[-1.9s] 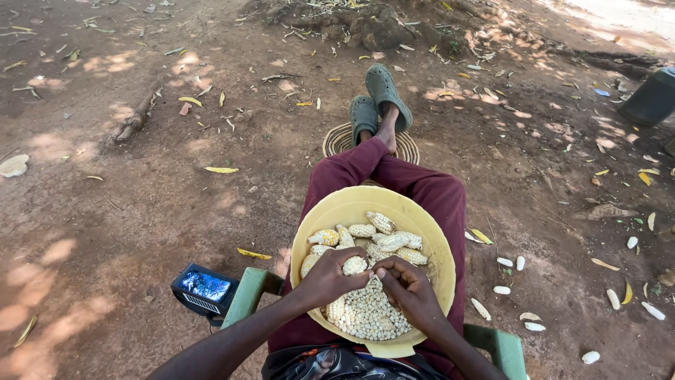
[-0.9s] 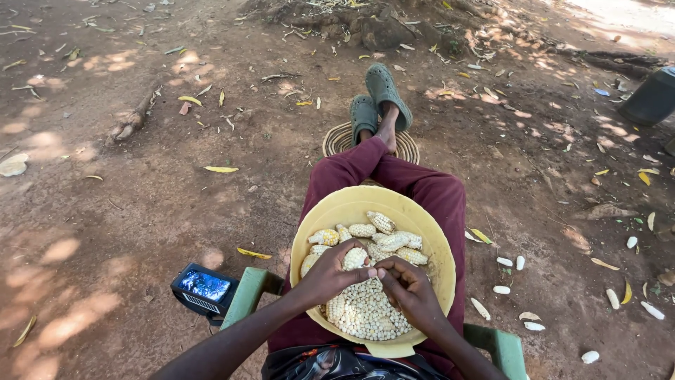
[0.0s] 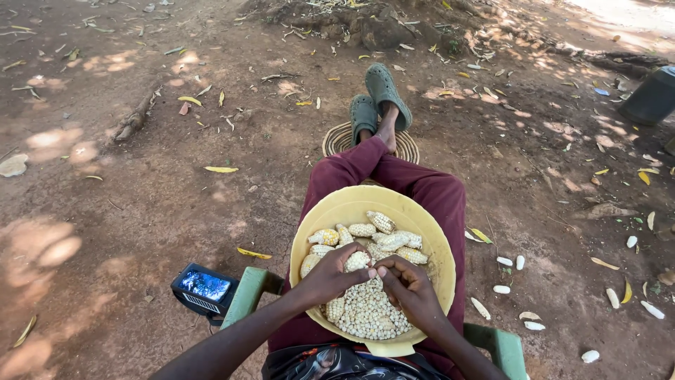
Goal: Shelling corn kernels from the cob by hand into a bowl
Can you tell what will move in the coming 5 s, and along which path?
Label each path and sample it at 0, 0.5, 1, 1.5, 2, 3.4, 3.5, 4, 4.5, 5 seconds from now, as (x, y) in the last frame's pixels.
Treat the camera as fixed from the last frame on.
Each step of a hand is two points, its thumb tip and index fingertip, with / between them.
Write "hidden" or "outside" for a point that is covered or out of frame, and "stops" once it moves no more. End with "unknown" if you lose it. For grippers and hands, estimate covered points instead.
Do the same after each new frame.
left hand: (376, 269)/(372, 264) (375, 268)/(366, 277) (367, 254)/(361, 270) (374, 268)/(369, 251) (374, 270)/(373, 262) (362, 254)/(380, 249) (365, 258)/(381, 249) (368, 261)/(373, 265) (374, 268)/(374, 266) (366, 268)/(370, 270)

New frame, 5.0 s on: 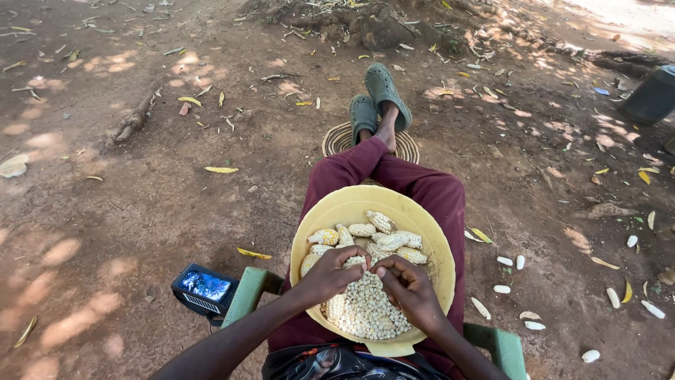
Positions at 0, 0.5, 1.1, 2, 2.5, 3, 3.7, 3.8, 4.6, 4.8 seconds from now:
small white corn cob: (354, 264) (352, 267) (359, 262) (354, 259) (347, 258) (364, 267) (379, 275) stops
left hand: (366, 268)/(370, 270) (363, 278)/(367, 277) (372, 268)/(374, 261) (371, 263)/(368, 260) (356, 244)/(367, 243) (365, 255)/(377, 254) (376, 269)/(383, 259) (377, 270)/(383, 261) (377, 280)/(379, 267) (379, 280)/(384, 267)
right hand: (380, 271)/(371, 273) (379, 271)/(370, 275) (380, 270)/(371, 274) (380, 270)/(371, 274) (375, 271)/(374, 272) (365, 281)/(359, 260) (385, 267)/(371, 254) (386, 266)/(371, 254) (382, 269)/(377, 293) (385, 265)/(371, 279)

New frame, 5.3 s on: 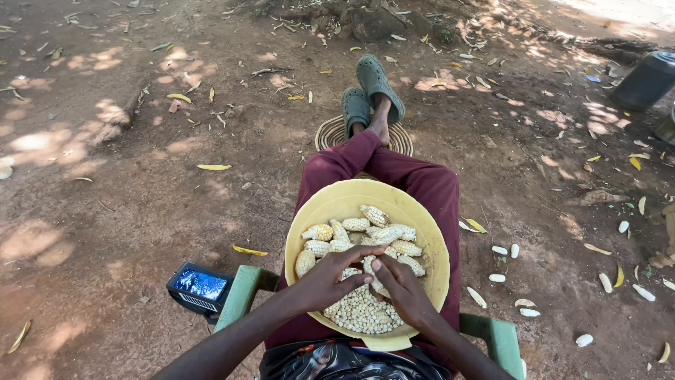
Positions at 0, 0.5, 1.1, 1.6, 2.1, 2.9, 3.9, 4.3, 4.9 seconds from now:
small white corn cob: (376, 274) (375, 270) (378, 275) (378, 273) (366, 254) (500, 236) (531, 314) stops
plump white corn cob: hidden hidden hidden hidden hidden (353, 258) (333, 235) (358, 265) (363, 261)
left hand: (371, 277)/(385, 248) (373, 277)/(380, 255) (378, 284)/(378, 258) (374, 277)/(373, 258) (364, 258)/(358, 243) (344, 264)/(352, 249) (345, 255)/(343, 236) (354, 270)/(355, 252) (360, 274)/(355, 254)
right hand: (373, 264)/(367, 278) (374, 264)/(360, 271) (383, 259)/(378, 277) (382, 255)/(362, 257) (373, 262)/(369, 250) (524, 244)/(518, 239) (387, 279)/(389, 255) (366, 277)/(362, 251) (374, 266)/(369, 245)

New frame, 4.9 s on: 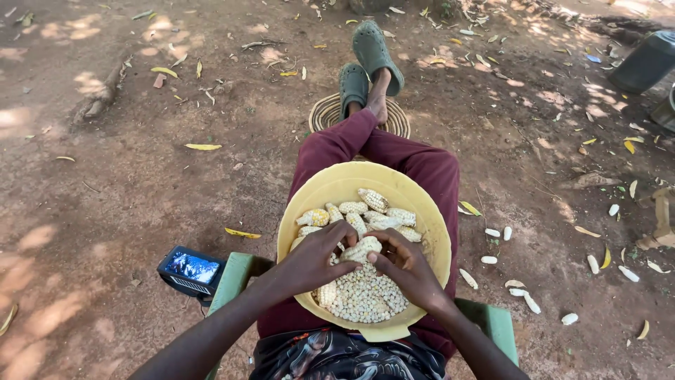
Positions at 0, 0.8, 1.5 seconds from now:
plump white corn cob: (361, 251) (395, 263) (390, 263)
left hand: (357, 265)/(352, 244) (354, 236)/(356, 235) (359, 246)/(358, 243)
right hand: (371, 257)/(367, 234) (385, 244)/(377, 252) (381, 241)/(374, 253)

